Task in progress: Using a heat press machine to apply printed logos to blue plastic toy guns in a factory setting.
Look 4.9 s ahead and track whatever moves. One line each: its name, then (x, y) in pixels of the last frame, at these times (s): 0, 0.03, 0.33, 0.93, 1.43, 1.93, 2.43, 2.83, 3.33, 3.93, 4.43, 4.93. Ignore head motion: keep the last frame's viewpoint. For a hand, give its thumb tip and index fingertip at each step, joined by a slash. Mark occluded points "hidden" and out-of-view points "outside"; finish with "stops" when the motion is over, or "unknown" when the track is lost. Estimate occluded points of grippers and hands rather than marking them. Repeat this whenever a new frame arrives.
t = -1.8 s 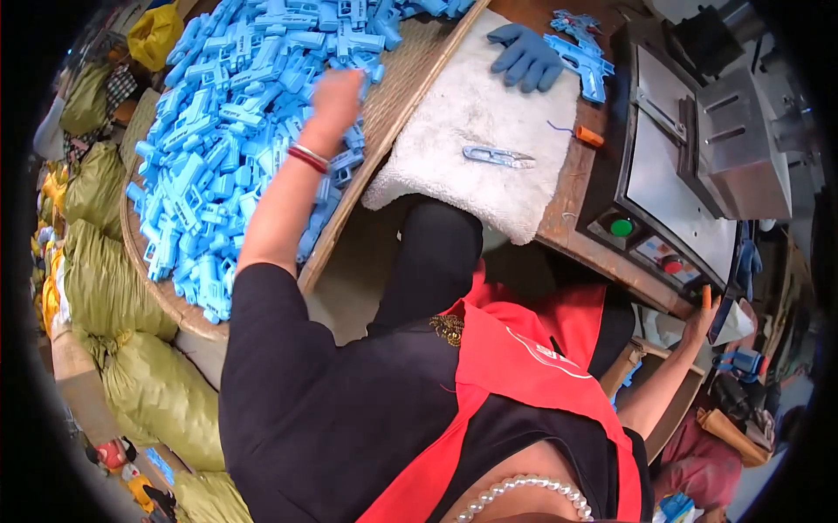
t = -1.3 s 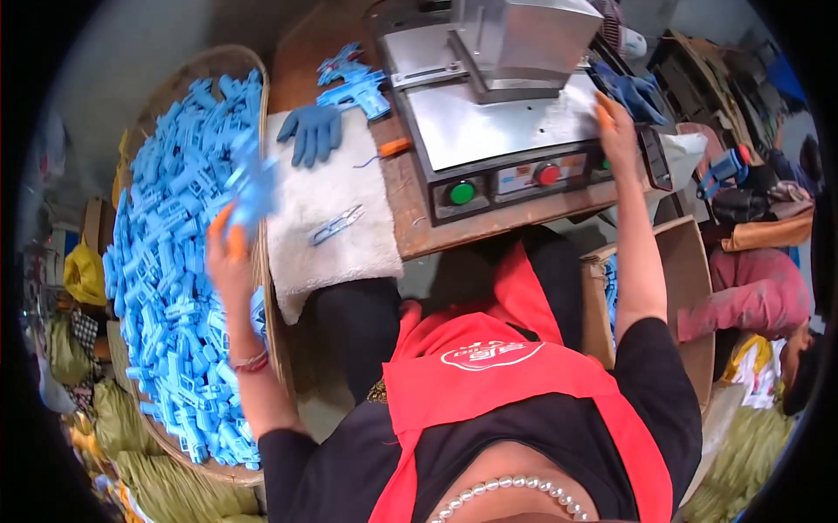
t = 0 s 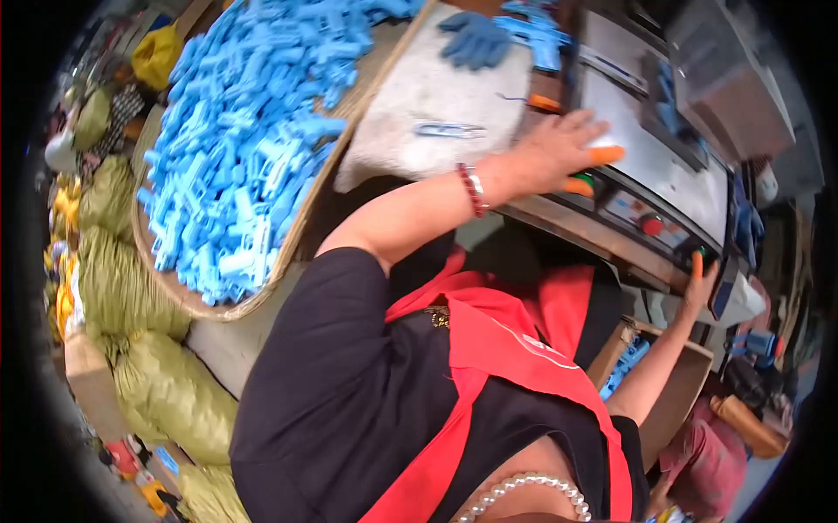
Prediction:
blue plastic toy gun: (668, 99) (668, 99) (681, 112) (706, 141) (727, 169) hidden hidden hidden hidden hidden hidden hidden
blue plastic toy gun: hidden hidden hidden (584, 69) (642, 114) (668, 115) (664, 114) (660, 114) (656, 114) (701, 332) (602, 272) (602, 272)
blue plastic toy gun: hidden hidden hidden hidden hidden hidden hidden hidden (600, 90) (532, 99) (681, 123) (669, 110)
left hand: (578, 184)/(610, 147) (582, 183)/(611, 145) (332, 125)/(338, 111) (581, 63)/(536, 18) (592, 130)/(625, 104) (621, 148)/(643, 108) (345, 120)/(352, 99) (291, 118)/(289, 100) (594, 157)/(607, 129) (505, 140)/(504, 100) (651, 115)/(658, 93) (566, 184)/(606, 148)
right hand: (694, 248)/(707, 246) (696, 251)/(709, 248) (701, 250)/(708, 243) (701, 153)/(704, 141) (727, 176)/(729, 177) (695, 262)/(710, 252) (698, 245)/(712, 241) (714, 236)/(730, 234) (681, 124)/(685, 120) (717, 347)/(728, 339) (695, 238)/(705, 238) (681, 246)/(702, 243)

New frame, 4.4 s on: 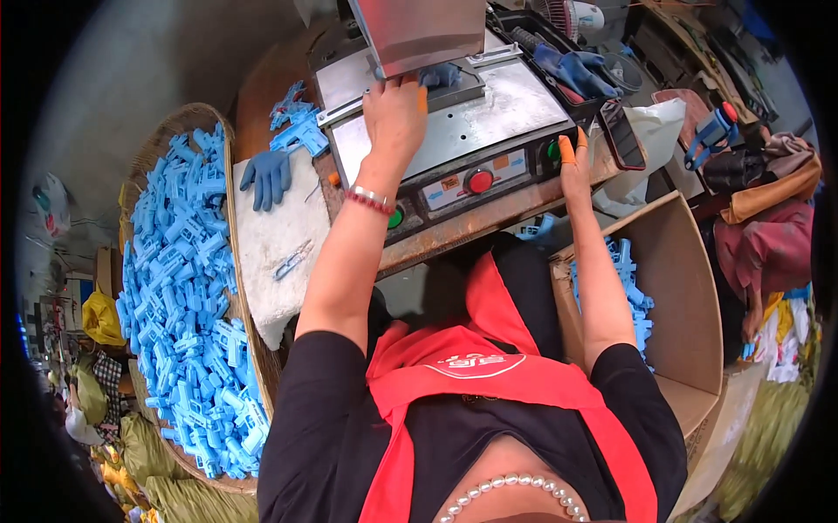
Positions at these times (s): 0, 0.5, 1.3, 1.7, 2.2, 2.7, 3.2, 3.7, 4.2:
blue plastic toy gun: (436, 76) (414, 80) hidden hidden (572, 167) hidden hidden hidden hidden
blue plastic toy gun: hidden hidden (222, 302) (322, 157) (384, 132) (364, 130) (365, 124) stops
left hand: (418, 94)/(411, 71) (398, 213)/(393, 163) (227, 317)/(211, 305) (317, 188)/(302, 155) (377, 159)/(370, 126) (370, 161)/(359, 132) (377, 171)/(368, 131) stops
right hand: (562, 136)/(576, 126) (561, 154)/(580, 131) (566, 138)/(590, 112) (452, 78)/(451, 65) (619, 132)/(623, 124) (502, 225)/(502, 223) (336, 172)/(334, 170) (340, 181)/(337, 179) (360, 190)/(357, 186)

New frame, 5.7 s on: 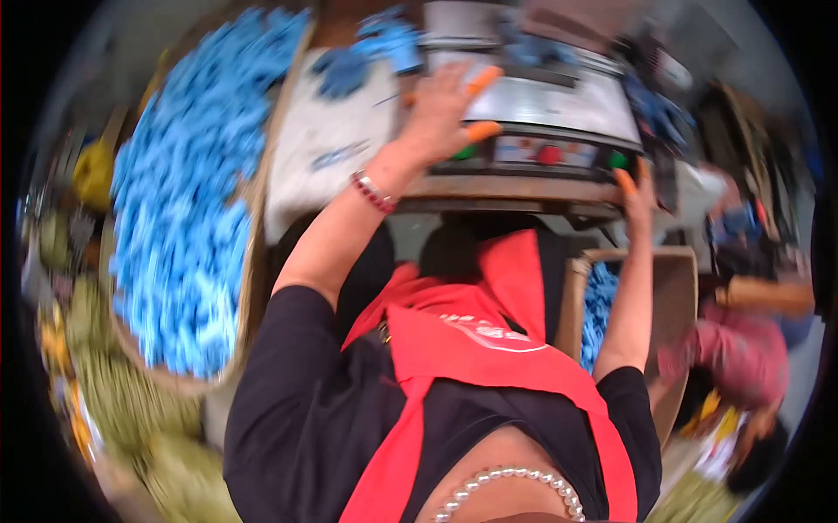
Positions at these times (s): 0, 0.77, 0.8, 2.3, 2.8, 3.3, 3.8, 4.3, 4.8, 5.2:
blue plastic toy gun: hidden hidden hidden (518, 49) (518, 49) (518, 49) (549, 48) hidden hidden hidden
blue plastic toy gun: hidden hidden hidden hidden hidden (423, 62) (487, 64) (550, 54) (522, 50) hidden
left hand: (491, 121)/(493, 73) (240, 212)/(241, 193) (238, 212)/(239, 193) (477, 140)/(473, 97) (264, 217)/(256, 203) (381, 47)/(402, 19) (466, 104)/(456, 65) (524, 63)/(521, 47) (471, 146)/(479, 102) (267, 188)/(266, 175)
right hand: (619, 172)/(635, 159) (619, 157)/(633, 145) (623, 156)/(641, 144) (628, 161)/(643, 155) (628, 174)/(635, 164) (588, 77)/(591, 65) (572, 54)/(584, 49) (656, 219)/(666, 204) (611, 157)/(631, 150) (637, 169)/(648, 161)

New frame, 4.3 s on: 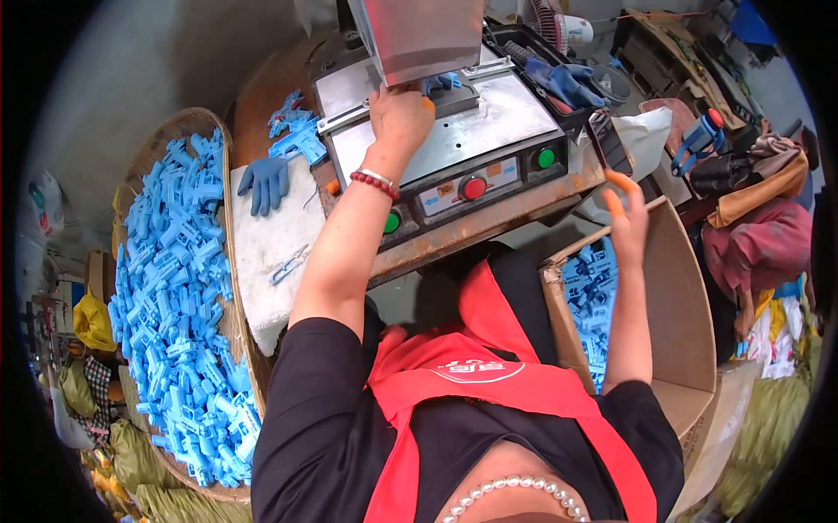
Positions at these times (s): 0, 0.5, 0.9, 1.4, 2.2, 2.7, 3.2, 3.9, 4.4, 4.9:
blue plastic toy gun: (441, 82) (409, 95) hidden hidden (613, 237) hidden hidden hidden hidden hidden
blue plastic toy gun: hidden hidden hidden (214, 271) (425, 89) (400, 91) (405, 93) (413, 97) hidden hidden
blue plastic toy gun: hidden hidden hidden hidden hidden hidden (262, 367) (357, 123) (382, 118) (422, 90)
left hand: (422, 102)/(415, 87) (403, 207)/(391, 165) (249, 304)/(244, 293) (215, 284)/(214, 272) (412, 105)/(405, 91) (409, 206)/(398, 161) (263, 364)/(256, 344) (327, 135)/(320, 147) (380, 154)/(361, 115) (411, 114)/(395, 88)
right hand: (610, 193)/(614, 172) (546, 150)/(564, 132) (578, 147)/(587, 133) (542, 118)/(541, 102) (653, 201)/(661, 178) (560, 151)/(574, 134) (565, 152)/(570, 133) (457, 80)/(460, 70) (615, 166)/(619, 142) (541, 147)/(555, 125)

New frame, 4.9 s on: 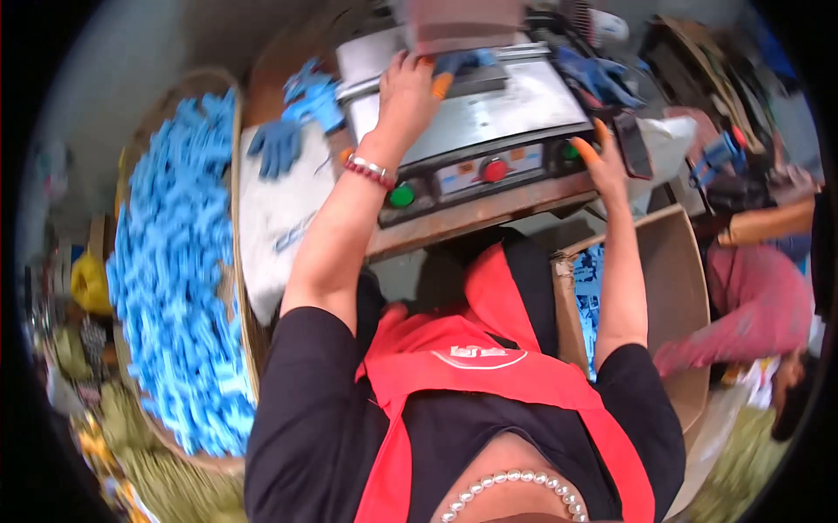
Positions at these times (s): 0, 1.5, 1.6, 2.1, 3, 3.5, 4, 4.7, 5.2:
blue plastic toy gun: (461, 61) (504, 63) (610, 116) hidden hidden hidden hidden hidden hidden
blue plastic toy gun: hidden (411, 66) (453, 64) (460, 53) stops
left hand: (445, 84)/(432, 55) (408, 98)/(397, 64) (440, 78)/(432, 58) (417, 188)/(416, 141) (207, 300)/(193, 298) (126, 278)/(119, 276) (131, 277)/(109, 272) (196, 235)/(186, 228) (211, 208)/(223, 179)
right hand: (574, 140)/(590, 120) (536, 62)/(549, 51) (636, 138)/(651, 122) (580, 153)/(600, 137) (621, 143)/(630, 133) unknown

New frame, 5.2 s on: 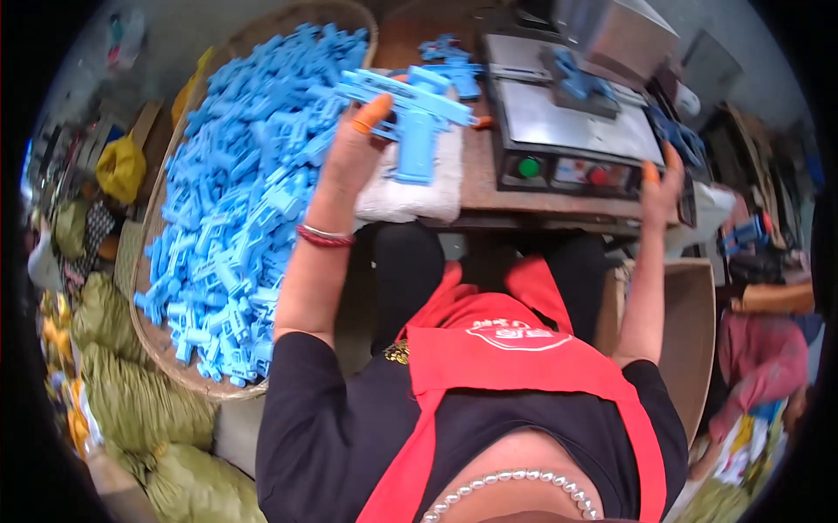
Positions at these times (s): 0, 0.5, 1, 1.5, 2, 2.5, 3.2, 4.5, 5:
blue plastic toy gun: (580, 78) (580, 78) (587, 86) (591, 88) (591, 88) (613, 94) (644, 105) hidden hidden
blue plastic toy gun: (411, 114) (572, 180) (549, 95) (551, 126) (558, 126) (524, 105) (566, 79) hidden hidden
left hand: (381, 98)/(393, 84) (552, 213)/(548, 163) (533, 132)/(550, 93) (524, 168)/(555, 139) (524, 162)/(553, 137) (509, 136)/(511, 98) (552, 101)/(564, 77) (371, 104)/(367, 90) (360, 83)/(366, 58)
right hand: (646, 166)/(662, 149) (589, 181)/(595, 172) (610, 105)/(617, 95) (642, 162)/(671, 149) (641, 185)/(664, 169) (632, 129)/(633, 115) (658, 123)/(666, 117) (658, 195)/(668, 185) (654, 152)/(658, 139)

